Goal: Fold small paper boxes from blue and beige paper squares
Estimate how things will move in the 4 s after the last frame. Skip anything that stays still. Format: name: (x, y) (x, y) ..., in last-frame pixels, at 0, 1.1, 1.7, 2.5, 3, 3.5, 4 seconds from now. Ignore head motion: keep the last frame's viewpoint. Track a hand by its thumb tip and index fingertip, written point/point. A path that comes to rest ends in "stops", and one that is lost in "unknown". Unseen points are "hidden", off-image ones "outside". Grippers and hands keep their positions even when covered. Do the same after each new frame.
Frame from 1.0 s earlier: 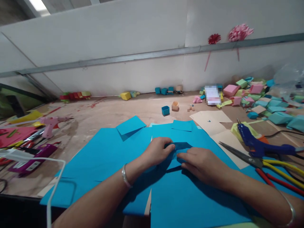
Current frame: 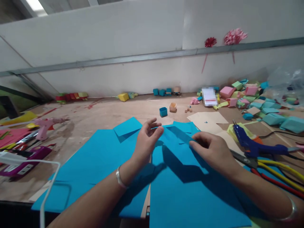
blue origami paper box: (180, 144) (171, 149) (167, 153) (174, 162) (176, 158) (177, 154) (179, 154)
left hand: (164, 126)/(159, 118) (174, 141)/(174, 141) (168, 140)/(168, 134) (178, 144)/(179, 140) (173, 137)/(171, 143) (172, 136)/(169, 140) (177, 146)/(177, 142)
right hand: (190, 142)/(192, 144) (175, 143)/(177, 143) (174, 146)/(175, 147) (173, 148)/(175, 146) (175, 144)/(176, 143) (178, 140)/(178, 139) (178, 139)/(182, 142)

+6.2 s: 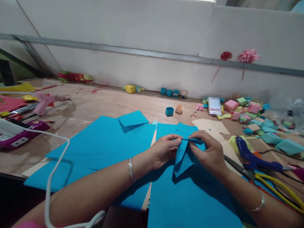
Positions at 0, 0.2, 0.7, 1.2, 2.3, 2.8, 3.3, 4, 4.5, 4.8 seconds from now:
blue origami paper box: (184, 156) (184, 157) (183, 166) (184, 165) (183, 166) (184, 168) (183, 171) (184, 173) (184, 147) (187, 144)
left hand: (185, 139)/(182, 141) (191, 147)/(185, 145) (179, 150)/(184, 151) (176, 150)/(182, 149) (178, 150)/(183, 146) (185, 151)/(188, 143) (181, 136)/(196, 149) (186, 140)/(198, 157) (187, 141)/(188, 144) (190, 152)/(187, 144)
right hand: (191, 142)/(188, 141) (189, 145)/(186, 146) (187, 151)/(188, 151) (192, 152)/(186, 151) (188, 150)/(184, 147) (190, 149)/(188, 151) (188, 152)/(183, 154) (185, 152)/(185, 157) (192, 141)/(196, 152) (189, 142)/(190, 147)

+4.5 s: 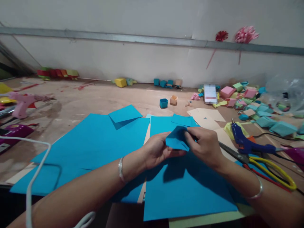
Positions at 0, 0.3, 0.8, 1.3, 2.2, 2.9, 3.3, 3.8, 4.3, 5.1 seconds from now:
blue origami paper box: (178, 139) (180, 136) (173, 128) (176, 126) (179, 131) (183, 133) (184, 133) (186, 135) (185, 134) (184, 140)
left hand: (180, 133)/(182, 135) (184, 143)/(181, 136) (182, 141)/(175, 136) (182, 139)/(180, 133) (182, 143)/(184, 131) (181, 141)/(179, 132) (177, 137)/(177, 133) (178, 140)/(181, 136) (183, 140)/(177, 131) (180, 132)/(177, 134)
right hand: (185, 132)/(190, 143) (183, 134)/(184, 138) (180, 133)/(187, 144) (184, 132)/(181, 130) (183, 134)/(183, 135) (182, 134)/(181, 133) (184, 134)/(182, 131) (188, 137)/(180, 132) (184, 136)/(178, 133) (183, 136)/(179, 134)

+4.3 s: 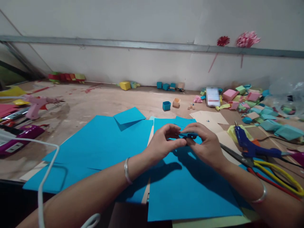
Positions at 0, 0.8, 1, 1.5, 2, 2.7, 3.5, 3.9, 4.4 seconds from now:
blue origami paper box: (188, 136) (187, 141) (188, 142) (186, 140) (180, 143) (179, 140) (178, 145) (178, 146) (181, 146)
left hand: (187, 141)/(180, 132) (183, 133)/(180, 136) (185, 138)/(182, 136) (183, 136)/(181, 135) (176, 143)/(184, 143) (178, 138)/(178, 138) (171, 144)/(178, 146) (175, 141)/(178, 148) (176, 142)/(181, 147)
right hand: (187, 137)/(182, 134) (186, 138)/(182, 136) (188, 137)/(183, 135) (186, 136)/(185, 135) (184, 141)/(180, 141) (184, 135)/(179, 135) (183, 141)/(180, 145) (181, 141)/(180, 148) (185, 139)/(184, 147)

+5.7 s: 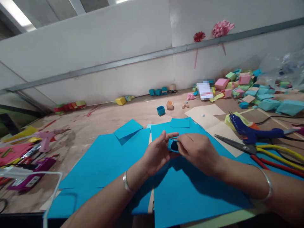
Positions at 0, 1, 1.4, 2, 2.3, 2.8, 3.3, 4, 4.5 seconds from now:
blue origami paper box: (173, 146) (176, 150) (179, 151) (178, 148) (180, 150) (170, 139) (170, 137) (171, 135) (167, 135)
left hand: (169, 131)/(179, 137) (177, 138)/(185, 146) (181, 141)/(189, 147) (176, 139)/(184, 145) (179, 141)/(185, 147) (166, 132)/(174, 136) (168, 131)/(178, 139) (169, 133)/(171, 130) (172, 140)/(170, 128)
right hand: (180, 142)/(180, 147) (179, 144)/(185, 152) (180, 144)/(182, 150) (181, 145)/(185, 150) (183, 146)/(186, 151) (176, 143)/(171, 139) (176, 142)/(173, 136) (179, 137)/(177, 138) (177, 142)/(174, 140)

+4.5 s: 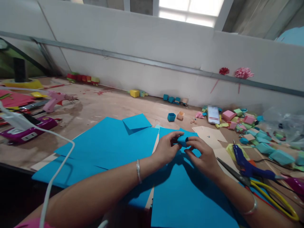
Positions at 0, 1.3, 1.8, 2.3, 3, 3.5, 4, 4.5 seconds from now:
blue origami paper box: (183, 140) (187, 114) (181, 113) (181, 111) (180, 122) stops
beige paper square: (217, 136) (217, 136) (217, 136) (217, 136) (217, 136) (217, 136) (218, 129) (190, 136)
left hand: (184, 146)/(186, 135) (177, 143)/(178, 136) (176, 146)/(180, 139) (176, 147)/(180, 141) (183, 155)/(184, 147) (186, 168)/(187, 148) (185, 171)/(186, 151) (186, 140)/(181, 135)
right hand: (187, 150)/(185, 146) (190, 116)/(189, 117) (181, 113)/(183, 110) (181, 112)/(183, 108) (204, 116)/(200, 115) (225, 133)/(225, 130) (214, 114)/(215, 111) (193, 145)/(195, 141)

